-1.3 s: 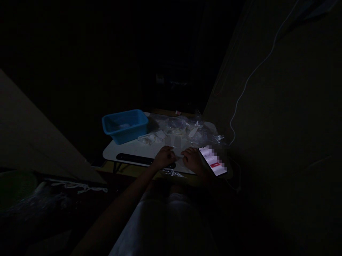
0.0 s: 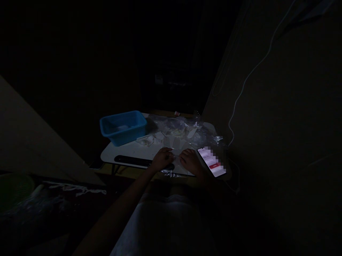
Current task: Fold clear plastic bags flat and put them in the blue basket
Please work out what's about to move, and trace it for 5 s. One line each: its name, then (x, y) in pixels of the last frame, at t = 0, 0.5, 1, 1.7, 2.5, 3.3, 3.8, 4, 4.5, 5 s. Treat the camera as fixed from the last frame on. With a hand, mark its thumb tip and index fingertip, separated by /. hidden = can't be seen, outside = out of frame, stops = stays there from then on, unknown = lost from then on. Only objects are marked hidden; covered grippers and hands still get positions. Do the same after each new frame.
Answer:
left hand: (173, 158)/(173, 159) (171, 159)/(173, 160) (172, 158)/(172, 160) (171, 158)/(172, 160) (172, 159)/(174, 155) (163, 151)/(170, 147) (162, 146)/(163, 144) (162, 148)/(164, 145) (166, 153)/(170, 153) (167, 158)/(170, 156)
right hand: (180, 158)/(180, 160) (179, 159)/(179, 158) (181, 156)/(180, 157) (184, 160)/(182, 162) (182, 161)/(176, 157) (180, 160)/(174, 156) stops

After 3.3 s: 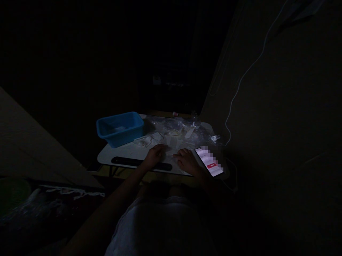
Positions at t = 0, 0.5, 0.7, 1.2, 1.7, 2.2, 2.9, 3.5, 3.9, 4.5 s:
left hand: (161, 152)/(167, 148) (160, 147)/(160, 145) (160, 149)/(162, 146) (164, 154)/(168, 154) (165, 158)/(168, 157) (167, 160)/(172, 151) (168, 162)/(170, 157) stops
right hand: (178, 161)/(172, 157) (179, 161)/(172, 157) (179, 161)/(172, 157) (179, 161)/(171, 156) (178, 161)/(171, 156) (179, 161)/(172, 157) (179, 161)/(173, 155) (184, 156)/(181, 152) (184, 154)/(183, 150) (186, 166)/(178, 160)

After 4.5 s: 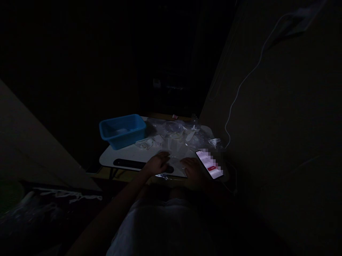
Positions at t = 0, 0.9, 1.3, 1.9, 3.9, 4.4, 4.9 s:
clear plastic bag: (172, 162) (168, 160) (167, 161) (169, 160) (171, 152) stops
left hand: (167, 165)/(171, 159) (148, 143)/(151, 143) (146, 174)/(158, 164) (154, 169)/(160, 164) (157, 157)/(159, 152) (156, 156)/(158, 153) (156, 159)/(160, 153)
right hand: (187, 168)/(179, 162) (183, 173)/(176, 164) (185, 179)/(176, 165) (183, 170)/(177, 168) (184, 155)/(183, 149) stops

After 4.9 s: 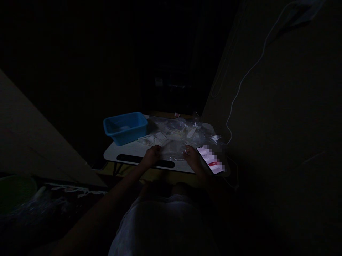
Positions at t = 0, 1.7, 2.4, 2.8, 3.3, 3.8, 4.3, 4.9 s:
left hand: (157, 156)/(162, 150) (171, 159)/(169, 149) (172, 158)/(171, 149) (172, 158)/(170, 149) (172, 159)/(170, 149) (172, 159)/(171, 149) (172, 160)/(169, 148) (172, 160)/(168, 148)
right hand: (185, 153)/(184, 146) (186, 153)/(187, 144) (191, 153)/(190, 146) (191, 154)/(190, 146) (190, 155)/(189, 146) (181, 158)/(177, 151) (181, 158)/(186, 150) (174, 154)/(178, 145)

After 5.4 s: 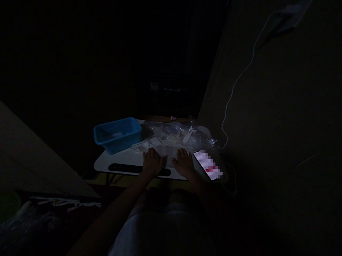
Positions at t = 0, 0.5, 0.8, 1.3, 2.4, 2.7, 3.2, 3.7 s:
left hand: (164, 158)/(157, 151) (171, 156)/(169, 148) (167, 154)/(162, 147) (166, 155)/(162, 147) (163, 152)/(158, 147) (162, 151)/(159, 146) (169, 158)/(171, 151) (168, 157)/(163, 148)

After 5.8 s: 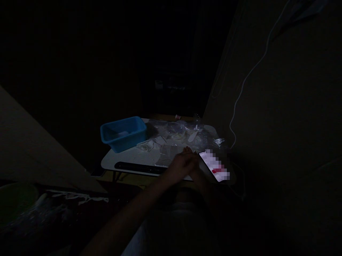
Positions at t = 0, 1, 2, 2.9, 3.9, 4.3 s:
left hand: (187, 155)/(190, 153) (172, 155)/(170, 147) stops

